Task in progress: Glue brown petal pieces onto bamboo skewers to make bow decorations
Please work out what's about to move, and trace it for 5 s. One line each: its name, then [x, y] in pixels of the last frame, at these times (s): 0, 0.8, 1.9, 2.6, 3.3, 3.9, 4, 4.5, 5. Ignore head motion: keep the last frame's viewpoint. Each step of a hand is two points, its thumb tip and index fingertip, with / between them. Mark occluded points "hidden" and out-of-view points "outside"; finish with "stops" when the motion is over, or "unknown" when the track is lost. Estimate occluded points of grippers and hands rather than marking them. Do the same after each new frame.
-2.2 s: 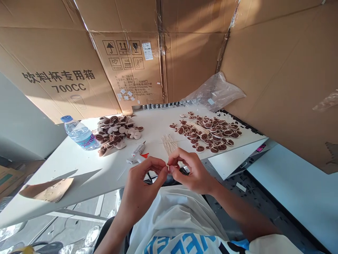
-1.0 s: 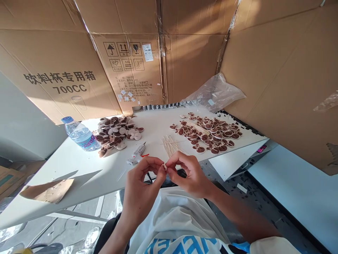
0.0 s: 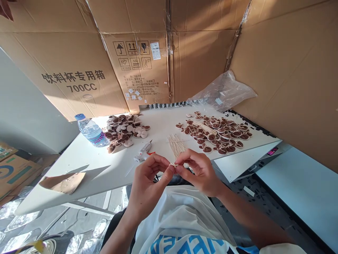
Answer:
thin cream cord for a bow: [174, 166] [174, 165] [172, 161] [172, 161] [170, 161] [173, 164] [172, 163] [171, 160] [171, 158]
left hand: [175, 164]/[171, 169] [177, 165]/[171, 169] [170, 164]/[171, 166] [170, 161]/[167, 162] [168, 163]/[171, 164] [171, 162]/[169, 165] [170, 161]/[168, 163] [167, 159]/[164, 160] [166, 161]/[163, 154]
right hand: [176, 170]/[177, 168] [177, 170]/[179, 169] [175, 165]/[173, 164] [177, 161]/[176, 162] [175, 165]/[171, 166] [178, 162]/[179, 165] [178, 161]/[179, 164] [178, 159]/[178, 162] [177, 158]/[179, 161]

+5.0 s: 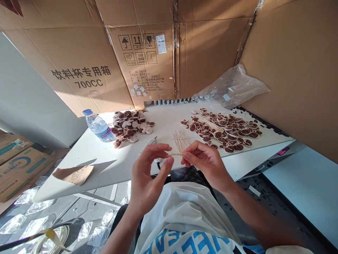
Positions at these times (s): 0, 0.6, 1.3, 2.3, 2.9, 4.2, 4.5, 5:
thin cream cord for a bow: [177, 155] [180, 162] [181, 166] [182, 167] [177, 164] [183, 180] [182, 183] [183, 185]
left hand: [172, 157]/[169, 149] [176, 163]/[182, 165] [176, 163]/[179, 167] [180, 164]/[182, 171] [174, 163]/[176, 169] [179, 180]/[177, 188] stops
right hand: [184, 155]/[185, 158] [181, 166]/[177, 159] [183, 163]/[180, 166] [182, 171]/[187, 169] [181, 167]/[177, 168] [182, 185]/[187, 188] [183, 187]/[191, 190] [185, 187]/[191, 189]

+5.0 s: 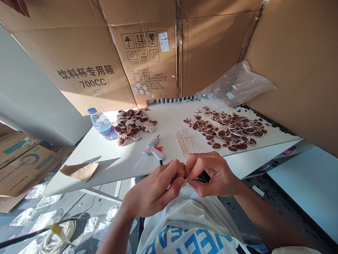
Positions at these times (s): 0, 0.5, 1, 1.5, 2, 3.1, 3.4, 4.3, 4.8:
thin cream cord for a bow: [185, 181] [186, 181] [186, 177] [184, 166] [181, 162] [189, 166] stops
left hand: [181, 179]/[180, 186] [182, 177]/[180, 186] [181, 173]/[178, 183] [181, 167]/[178, 167] [182, 164]/[183, 163] [184, 168]/[186, 171] [184, 168]/[184, 173] [179, 168]/[180, 175] [187, 167]/[189, 166]
right hand: [188, 184]/[193, 186] [189, 185]/[195, 185] [189, 182]/[193, 179] [190, 166]/[191, 160] [191, 161]/[188, 156] [192, 165]/[192, 164] [192, 165]/[193, 163] [189, 160]/[192, 160] [188, 157]/[187, 157]

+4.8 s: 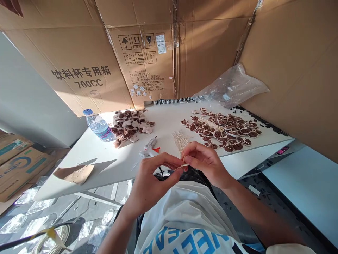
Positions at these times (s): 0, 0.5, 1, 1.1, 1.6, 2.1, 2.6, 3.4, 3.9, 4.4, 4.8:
thin cream cord for a bow: [185, 166] [180, 159] [181, 163] [180, 162] [179, 159] [179, 158] [178, 159] [178, 160] [179, 162] [139, 148] [114, 145]
left hand: [184, 168]/[185, 167] [183, 164]/[178, 159] [180, 164]/[181, 164] [179, 164]/[180, 164] [176, 162]/[181, 156] [176, 161]/[181, 159] [178, 162]/[178, 166] [178, 163]/[180, 164] [176, 164]/[178, 169] [139, 152]/[139, 155] [111, 147]/[112, 145]
right hand: [184, 158]/[184, 158] [182, 158]/[182, 158] [181, 158]/[182, 161] [180, 157]/[182, 162] [180, 156]/[181, 162] [179, 159]/[179, 159] [181, 159]/[181, 162] [182, 161]/[182, 163] [182, 159]/[182, 163] [155, 134]/[156, 138] [142, 134]/[143, 130]

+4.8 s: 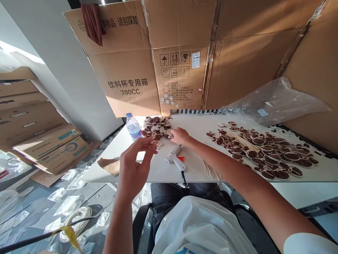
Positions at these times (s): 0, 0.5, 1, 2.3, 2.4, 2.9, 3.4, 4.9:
thin cream cord for a bow: [157, 145] [159, 146] [174, 152] [165, 147] [166, 148] [169, 149] [170, 149] [164, 151]
brown petal piece with white edging: hidden [173, 129] [176, 143] [162, 139] [163, 139] [167, 141] stops
white hot glue gun with orange trigger: [175, 157] [175, 157] [175, 157] [210, 151] [204, 153] [196, 157] [196, 158] [182, 159]
left hand: [155, 146]/[155, 144] [156, 146]/[156, 147] [176, 154]/[174, 154] [165, 148]/[164, 149] [166, 148]/[165, 149] [170, 151]/[168, 151] stops
right hand: [169, 138]/[170, 134] [173, 128]/[172, 130] [179, 147]/[177, 146] [203, 156]/[191, 158] [200, 159]/[189, 164] [191, 165]/[185, 175] [191, 165]/[187, 177] [184, 163]/[182, 161]

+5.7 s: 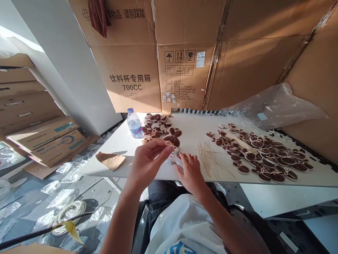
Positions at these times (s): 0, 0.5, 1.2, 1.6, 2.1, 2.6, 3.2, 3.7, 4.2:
thin cream cord for a bow: [172, 146] [187, 155] [192, 155] [192, 153] [193, 155] stops
brown petal piece with white edging: [173, 137] [190, 148] [196, 151] [197, 149] [199, 148] [198, 150] [197, 152] stops
left hand: [175, 147]/[171, 148] [190, 157]/[188, 162] [192, 156]/[193, 156] [188, 152]/[191, 153] [191, 156]/[193, 154] [194, 157]/[192, 154] stops
right hand: [177, 163]/[179, 155] [194, 154]/[189, 154] [197, 158]/[196, 156] [198, 157]/[197, 154] [200, 155]/[199, 155] [198, 158]/[198, 155] [199, 160]/[197, 156] [198, 161]/[196, 154] [198, 161]/[195, 154]

